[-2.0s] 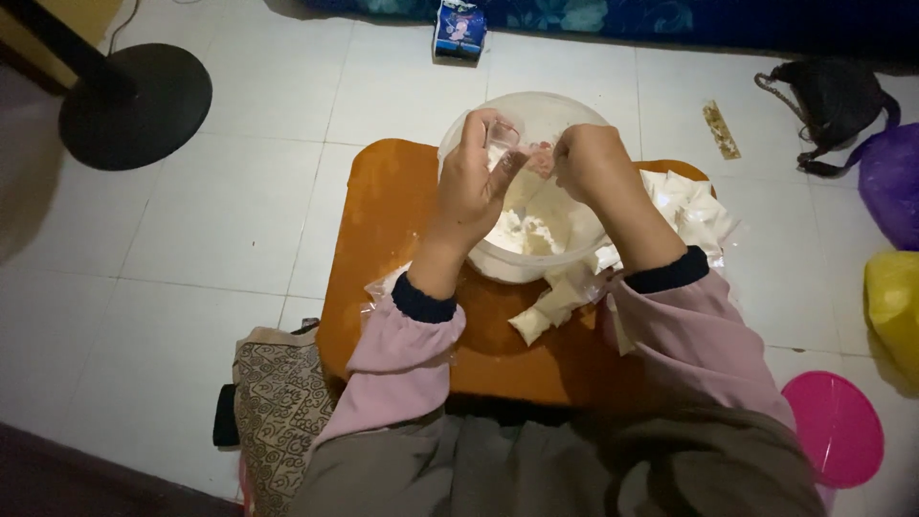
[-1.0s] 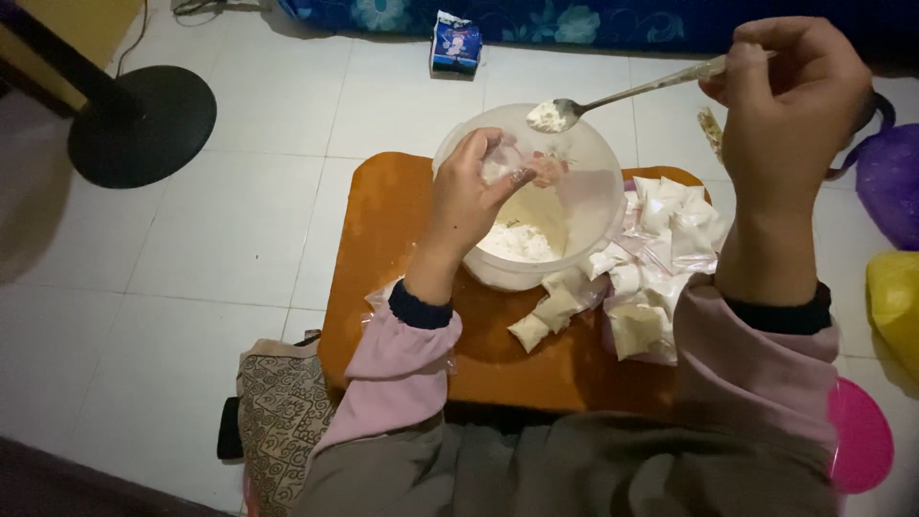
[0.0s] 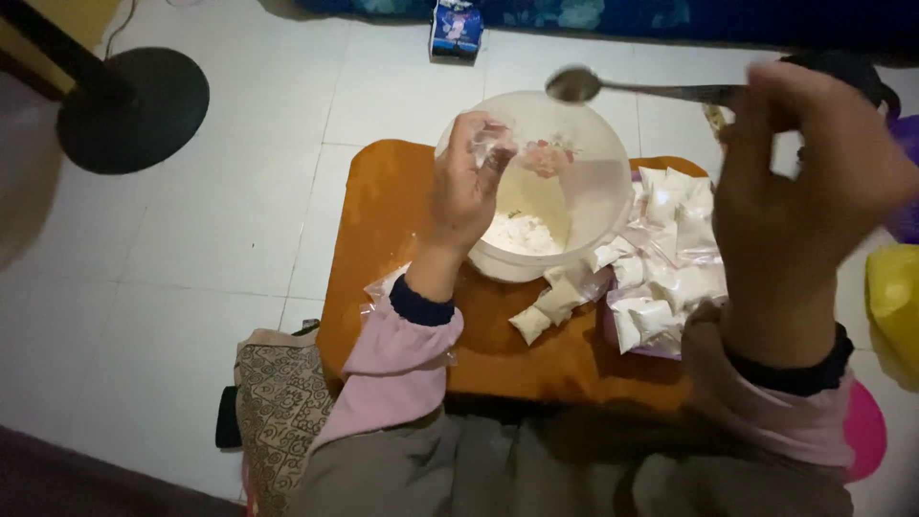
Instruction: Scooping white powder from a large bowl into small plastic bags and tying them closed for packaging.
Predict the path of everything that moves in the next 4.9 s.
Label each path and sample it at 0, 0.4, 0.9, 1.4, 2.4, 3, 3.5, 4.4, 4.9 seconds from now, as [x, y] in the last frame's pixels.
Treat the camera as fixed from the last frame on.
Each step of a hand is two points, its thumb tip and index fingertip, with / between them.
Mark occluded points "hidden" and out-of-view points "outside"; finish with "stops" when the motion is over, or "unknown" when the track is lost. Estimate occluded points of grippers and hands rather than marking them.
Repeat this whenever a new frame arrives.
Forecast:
long metal spoon: [653, 90] [558, 198] [542, 206] [597, 141] [561, 157] [611, 159] [538, 227] [532, 199] [618, 127]
small plastic bag of white powder: [490, 146] [476, 140] [477, 142] [484, 145] [523, 156] [492, 141] [490, 142] [491, 144] [495, 149]
left hand: [513, 146]/[499, 123] [498, 142]/[490, 122] [497, 142]/[484, 117] [509, 144]/[496, 122] [549, 173]/[523, 142] [510, 141]/[503, 120] [511, 141]/[501, 118] [517, 144]/[502, 126] [525, 157]/[505, 126]
right hand: [748, 65]/[753, 75] [587, 158]/[579, 163] [563, 175]/[558, 178] [657, 109]/[650, 101] [598, 174]/[596, 166] [654, 128]/[654, 122] [545, 204]/[539, 200] [556, 171]/[549, 163] [698, 89]/[687, 80]

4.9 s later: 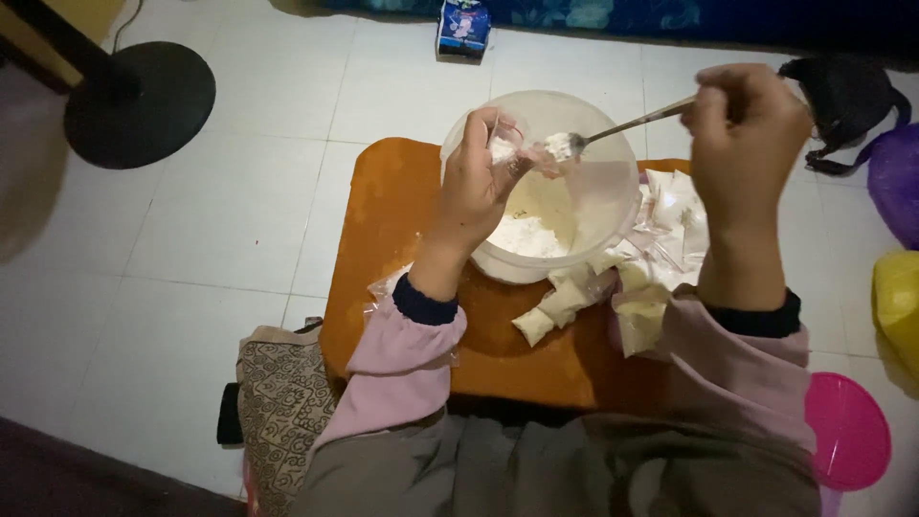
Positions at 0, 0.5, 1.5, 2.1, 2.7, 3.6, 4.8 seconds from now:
long metal spoon: [629, 125] [679, 99] [571, 154] [659, 106] [621, 150] [540, 209] [641, 99]
small plastic bag of white powder: [504, 146] [519, 151] [529, 157] [523, 150] [495, 141] [502, 149] [532, 151]
left hand: [535, 155]/[514, 123] [550, 167]/[521, 132] [561, 177]/[533, 139] [539, 157]/[526, 132] [514, 142]/[506, 123] [532, 155]/[510, 128] [554, 169]/[523, 137]
right hand: [713, 88]/[702, 78] [794, 62]/[791, 52] [608, 144]/[608, 147] [773, 101]/[758, 115] [672, 120]/[666, 113] [562, 181]/[554, 173] [754, 40]/[745, 39]

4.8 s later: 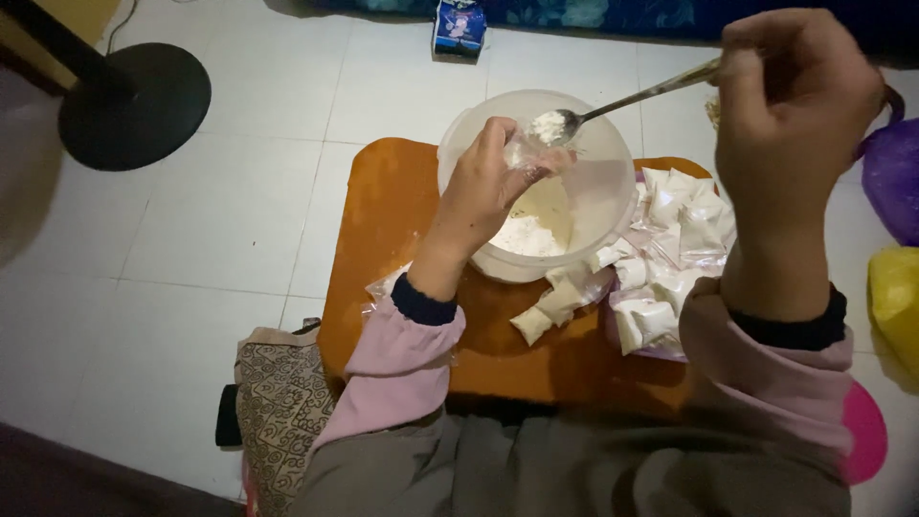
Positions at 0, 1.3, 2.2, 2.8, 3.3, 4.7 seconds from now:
long metal spoon: [633, 99] [568, 204] [572, 229] hidden hidden hidden
small plastic bag of white powder: [527, 151] [494, 135] [497, 140] [500, 139] [511, 147] [537, 170]
left hand: [548, 168]/[518, 137] [512, 134]/[498, 116] [521, 136]/[503, 122] [525, 133]/[504, 120] [544, 156]/[506, 119] [517, 153]/[522, 155]
right hand: [742, 41]/[733, 39] [596, 169]/[590, 170] [609, 187]/[591, 202] [602, 211]/[583, 176] [538, 154]/[544, 125] [559, 152]/[559, 159]

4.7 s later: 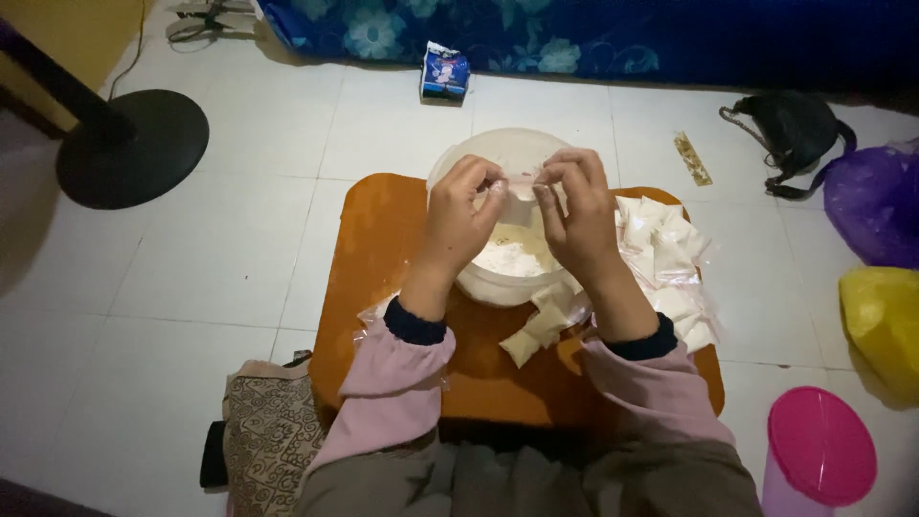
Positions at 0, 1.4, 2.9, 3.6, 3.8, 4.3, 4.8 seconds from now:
left hand: [500, 182]/[504, 184] [512, 196]/[512, 192] [500, 183]/[503, 184] [498, 183]/[501, 184] [498, 183]/[499, 185] [495, 184]/[498, 186] [502, 190]/[505, 191]
right hand: [538, 181]/[538, 186] [536, 196]/[540, 181] [541, 189]/[557, 183] [542, 187]/[558, 182] [542, 187]/[559, 182] [545, 188]/[559, 180] [528, 193]/[529, 194]

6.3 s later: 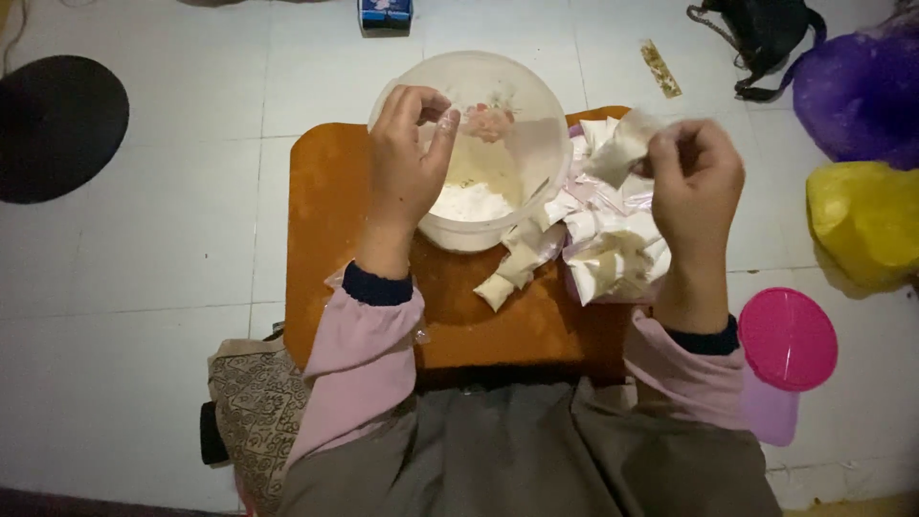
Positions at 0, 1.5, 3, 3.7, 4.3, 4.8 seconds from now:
bunch of empty small plastic bags: [337, 277] [369, 247] [344, 252] [343, 249] [363, 237] [356, 258]
small empty clear plastic bag: hidden hidden hidden hidden [378, 228] [406, 228]
left hand: [452, 113]/[446, 105] [370, 265]/[366, 242] [353, 270]/[350, 253] [347, 269]/[346, 250] [354, 263]/[350, 249] [374, 259]/[360, 215]
right hand: [662, 139]/[658, 141] [396, 245]/[396, 240] [359, 242]/[362, 233] [373, 235]/[376, 233] [406, 224]/[418, 245] [434, 208]/[459, 208]

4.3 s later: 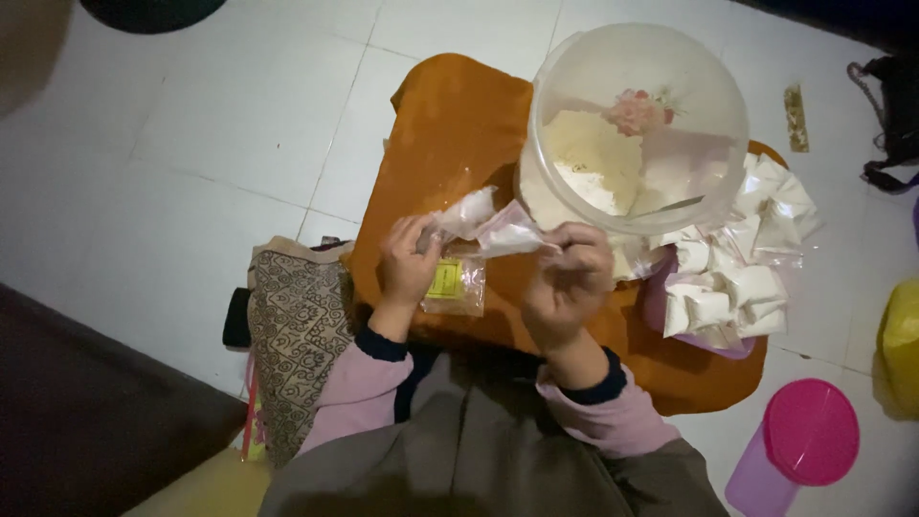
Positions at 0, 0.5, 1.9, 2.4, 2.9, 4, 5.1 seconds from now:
bunch of empty small plastic bags: [459, 217] [482, 262] [498, 244] [467, 297] stops
small empty clear plastic bag: [513, 233] [549, 246] [659, 284] [635, 262] [659, 129] [643, 156] [663, 161]
left hand: [436, 238]/[437, 222] [495, 265]/[488, 206] [490, 255]/[483, 231] [600, 277]/[601, 255] [653, 136]/[660, 103] [634, 152]/[628, 127] [650, 180]/[657, 130]
right hand: [549, 240]/[552, 266] [590, 233]/[623, 244] [674, 286]/[665, 300] [658, 272]/[663, 277] [673, 136]/[678, 128] [660, 159]/[663, 138] [693, 152]/[713, 164]

